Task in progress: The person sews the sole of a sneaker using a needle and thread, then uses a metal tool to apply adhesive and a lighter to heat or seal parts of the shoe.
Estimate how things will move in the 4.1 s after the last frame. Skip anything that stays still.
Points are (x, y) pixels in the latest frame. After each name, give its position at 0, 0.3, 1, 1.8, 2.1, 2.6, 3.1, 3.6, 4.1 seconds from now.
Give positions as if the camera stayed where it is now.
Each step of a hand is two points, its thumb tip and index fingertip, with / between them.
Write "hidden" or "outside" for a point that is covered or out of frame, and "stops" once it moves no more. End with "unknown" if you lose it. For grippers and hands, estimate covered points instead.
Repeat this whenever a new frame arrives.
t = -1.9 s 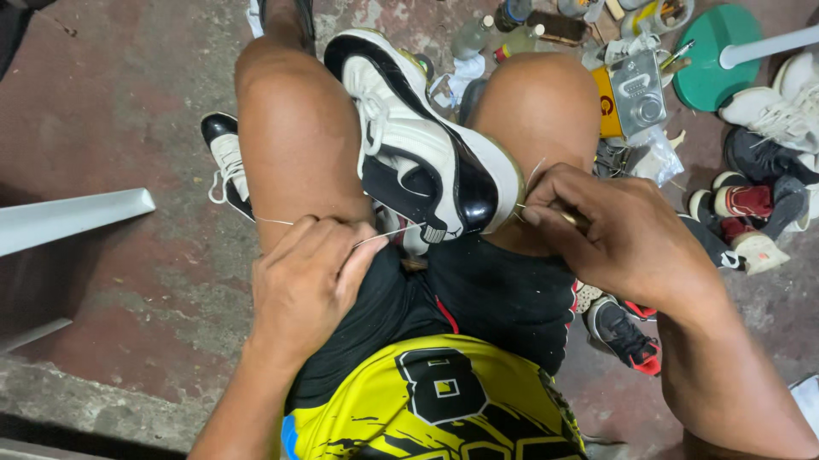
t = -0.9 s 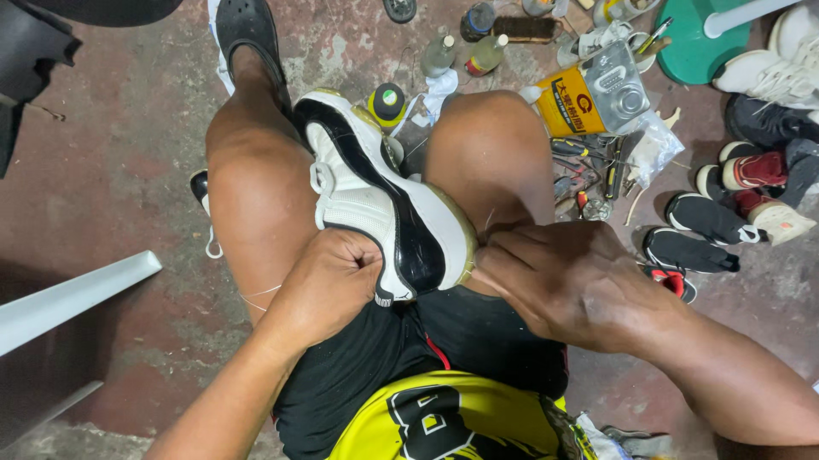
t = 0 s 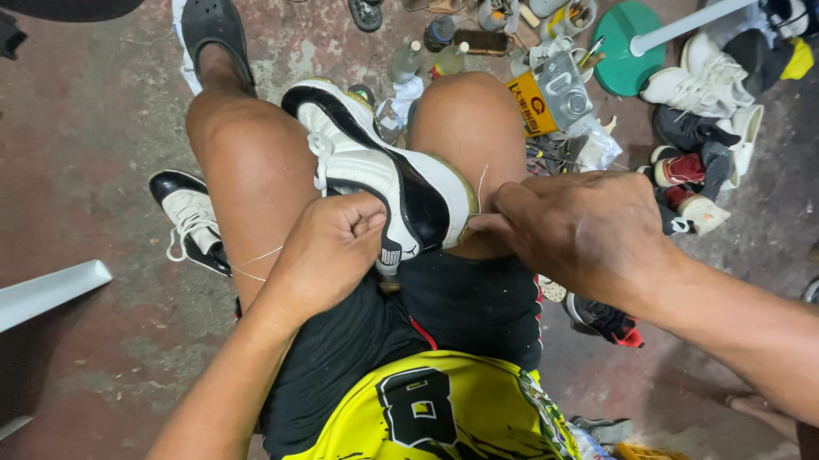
white and black sneaker: (381, 176) (377, 173) (397, 139) (418, 146) (400, 142) (399, 140) (386, 144) (383, 162) (375, 157)
stitching awl: hidden (545, 213) (530, 223) (515, 232) (517, 231) (543, 178) (474, 243) (469, 216) (480, 221)
white sewing thread: (258, 259) (499, 215) (313, 226) (468, 224) (467, 232) (482, 187) (469, 214) (350, 247) (265, 243)
left hand: (375, 227)/(368, 237) (366, 223)/(368, 228) (483, 218)/(480, 207) (402, 200)/(405, 182) (461, 243)/(474, 165) (479, 259)/(456, 150) (467, 251)/(459, 161) (333, 248)/(299, 291) (118, 241)/(111, 283)
right hand: (479, 226)/(523, 217) (515, 237)/(596, 221) (506, 240)/(559, 234) (483, 249)/(492, 240) (484, 244)/(491, 232) (506, 158)/(520, 153) (486, 238)/(486, 207) (424, 249)/(449, 192) (426, 246)/(447, 190)

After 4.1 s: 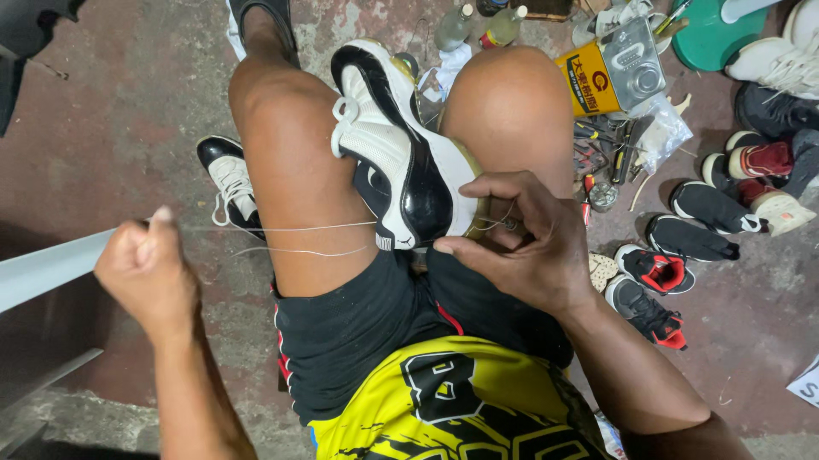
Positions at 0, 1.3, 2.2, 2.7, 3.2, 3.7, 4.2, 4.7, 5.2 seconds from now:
white and black sneaker: (401, 151) (405, 175) (405, 167) (401, 165) (399, 156) (391, 161) (384, 151) stops
stitching awl: (507, 225) (565, 216) hidden hidden hidden (543, 267) (528, 252) (513, 237) (499, 222)
white sewing thread: (294, 229) (281, 210) (286, 200) (281, 208) (276, 194) (270, 205) (271, 209) (278, 212) (328, 247)
left hand: (160, 220)/(153, 258) (394, 230)/(355, 247) (393, 234)/(399, 231) (376, 235)/(394, 239) (419, 229)/(427, 216) (413, 239)/(420, 228) (422, 241)/(407, 242) (430, 239)/(405, 246) (268, 242)/(289, 248)
right hand: (448, 246)/(474, 189) (504, 267)/(521, 148) (482, 187)/(499, 207) (493, 185)/(494, 211) (572, 226)/(545, 189) (502, 253)/(484, 225) (528, 255)/(497, 223) (489, 236)/(500, 231) (493, 225)/(506, 219)

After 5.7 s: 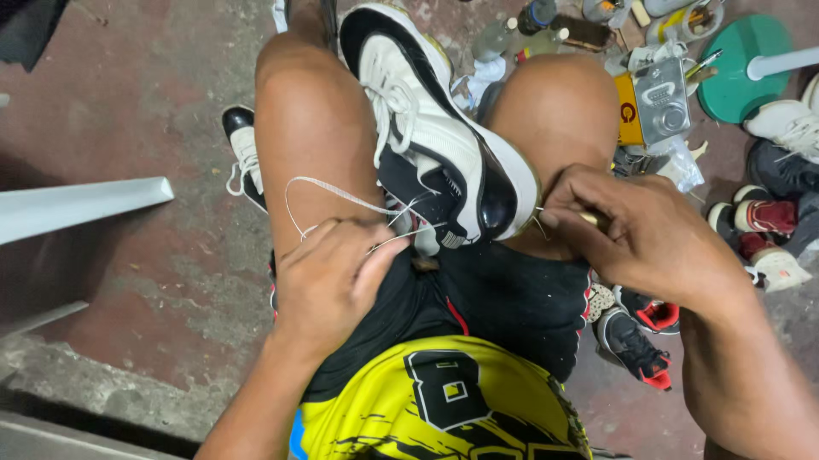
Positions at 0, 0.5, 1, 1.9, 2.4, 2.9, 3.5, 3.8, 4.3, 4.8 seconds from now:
white and black sneaker: (433, 134) (432, 129) (438, 129) (430, 136) (428, 130) (437, 130) (438, 130) (438, 136) (451, 102) (466, 86)
stitching awl: (573, 216) (556, 207) (529, 213) (534, 209) (537, 207) (563, 210) (540, 208) (576, 209) hidden hidden
white sewing thread: (352, 201) (400, 190) (305, 177) (301, 172) (305, 172) (315, 167) (318, 166) (543, 207) (527, 202) (501, 208)
left hand: (405, 241)/(383, 233) (383, 188)/(402, 192) (417, 204)/(400, 223) (414, 199)/(412, 209) (421, 198)/(402, 206) (416, 201)/(411, 211) (416, 200)/(407, 210) (424, 187)/(413, 197) (493, 231)/(490, 193) (508, 194)/(510, 183)
right hand: (552, 221)/(562, 215) (556, 207)/(556, 205) (537, 227)/(546, 217) (541, 232)/(544, 219) (511, 220)/(568, 216) (532, 228)/(593, 225) (536, 215)/(577, 218) (569, 223)/(602, 217) (556, 231)/(580, 235) (482, 306)/(525, 255)

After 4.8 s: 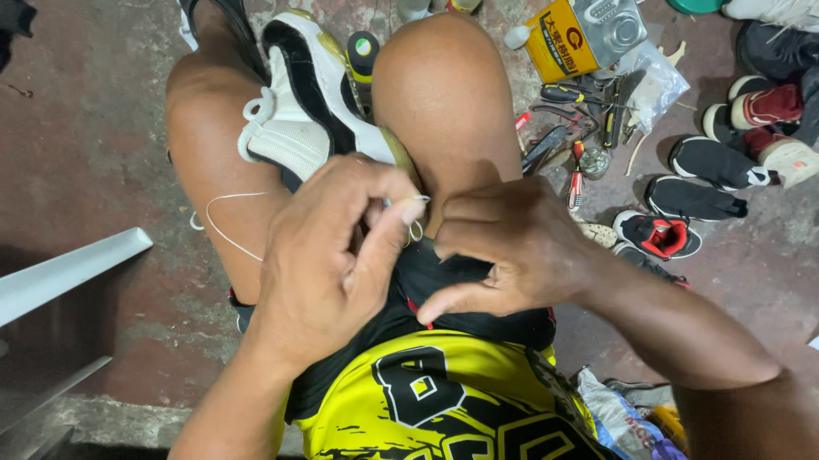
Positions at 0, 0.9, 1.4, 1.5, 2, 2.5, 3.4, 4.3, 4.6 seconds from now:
white and black sneaker: (320, 112) (315, 115) (311, 122) (313, 125) (326, 121) (316, 125) (343, 142) (347, 151) (353, 146)
stitching awl: hidden hidden hidden hidden hidden hidden (465, 215) (499, 183) (498, 189)
white sewing thread: (415, 220) (413, 213) (421, 235) (418, 229) (429, 241) (418, 210) (256, 196) (474, 193) (474, 193)
left hand: (409, 209)/(404, 199) (389, 208)/(407, 135) (438, 255)/(450, 159) (443, 259)/(441, 155) (439, 260)/(423, 160) (438, 250)/(385, 135) (297, 233)/(266, 270) (352, 244)/(362, 216) (347, 235)/(318, 243)
right hand: (427, 319)/(460, 257) (423, 244)/(443, 216) (440, 245)/(467, 238) (433, 235)/(461, 231) (421, 209)/(444, 199) (551, 178)/(529, 156) (396, 246)/(423, 165) (444, 237)/(453, 163) (437, 239)/(451, 164)

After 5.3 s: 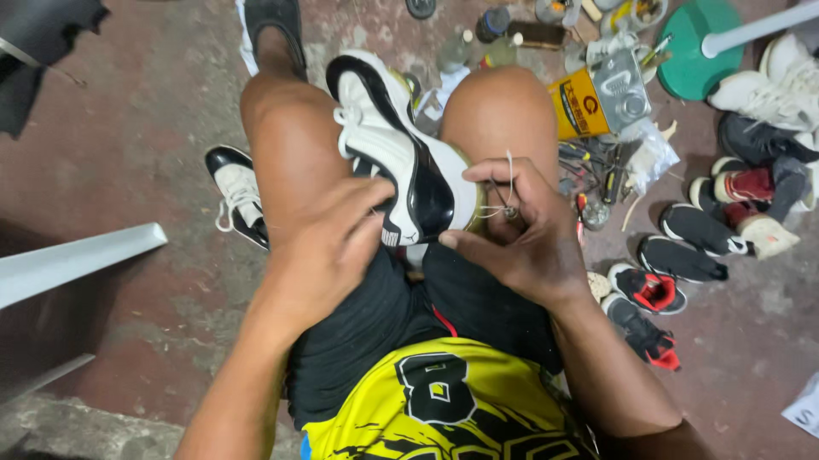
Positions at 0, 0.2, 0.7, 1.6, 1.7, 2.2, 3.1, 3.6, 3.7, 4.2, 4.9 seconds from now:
white and black sneaker: (399, 153) (413, 174) (429, 137) (387, 162) (388, 158) (385, 158) (387, 150) (382, 149) (384, 145) (388, 143) (375, 143)
stitching awl: (509, 210) hidden hidden (523, 213) (529, 211) (489, 190) (485, 196) (492, 201) (490, 202) (578, 161) (516, 245)
white sewing thread: (496, 202) (505, 220) (293, 226) (468, 192) (463, 190) (460, 198) (274, 223) (273, 234) (273, 232) (468, 179) (468, 179)
left hand: (366, 217)/(377, 195) (395, 237)/(394, 223) (406, 195)/(401, 203) (372, 209)/(371, 214) (377, 206)/(383, 205) (381, 212)/(391, 198) (363, 215)/(349, 221) (372, 215)/(337, 234) (372, 211)/(336, 238) (393, 211)/(382, 198) (401, 227)/(373, 218)
right hand: (449, 240)/(471, 179) (463, 248)/(483, 194) (470, 189)/(491, 167) (484, 260)/(518, 130) (505, 264)/(522, 140) (480, 199)/(478, 182) (463, 201)/(480, 200) (466, 208)/(481, 207) (464, 208)/(480, 206) (584, 162)/(556, 165) (486, 235)/(466, 207)

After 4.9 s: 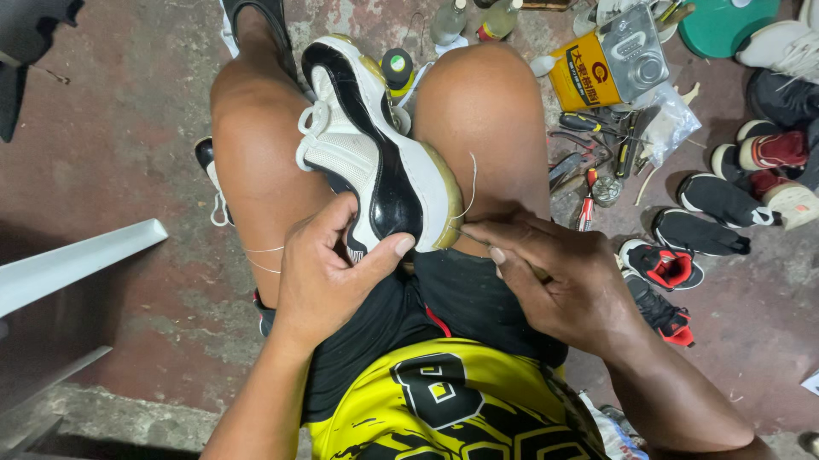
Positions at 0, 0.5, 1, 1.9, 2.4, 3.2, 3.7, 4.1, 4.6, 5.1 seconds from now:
white and black sneaker: (377, 151) (362, 144) (360, 154) (388, 156) (391, 166) (399, 168) (390, 171) (390, 169) (391, 173) (362, 173)
stitching awl: (531, 266) hidden hidden (551, 235) (507, 234) hidden hidden (519, 230) (545, 230) (527, 246)
white sewing thread: (471, 189) (471, 189) (471, 189) (345, 270) (260, 253) (261, 248) (273, 252) (273, 248) (519, 221) (481, 233)
left hand: (406, 242)/(376, 232) (413, 243)/(364, 246) (413, 250)/(372, 237) (293, 259)/(315, 269) (392, 245)/(380, 253) (392, 235)/(372, 249) (389, 233)/(380, 243) (398, 225)/(391, 238) (399, 230)/(414, 223) (337, 225)/(336, 213)
right hand: (498, 252)/(477, 223) (511, 267)/(484, 232) (463, 237)/(472, 231) (528, 238)/(525, 228) (513, 244)/(521, 233) (498, 252)/(511, 238) (507, 255)/(507, 245) (492, 244)/(555, 244) (506, 240)/(588, 246) (485, 262)/(540, 248)

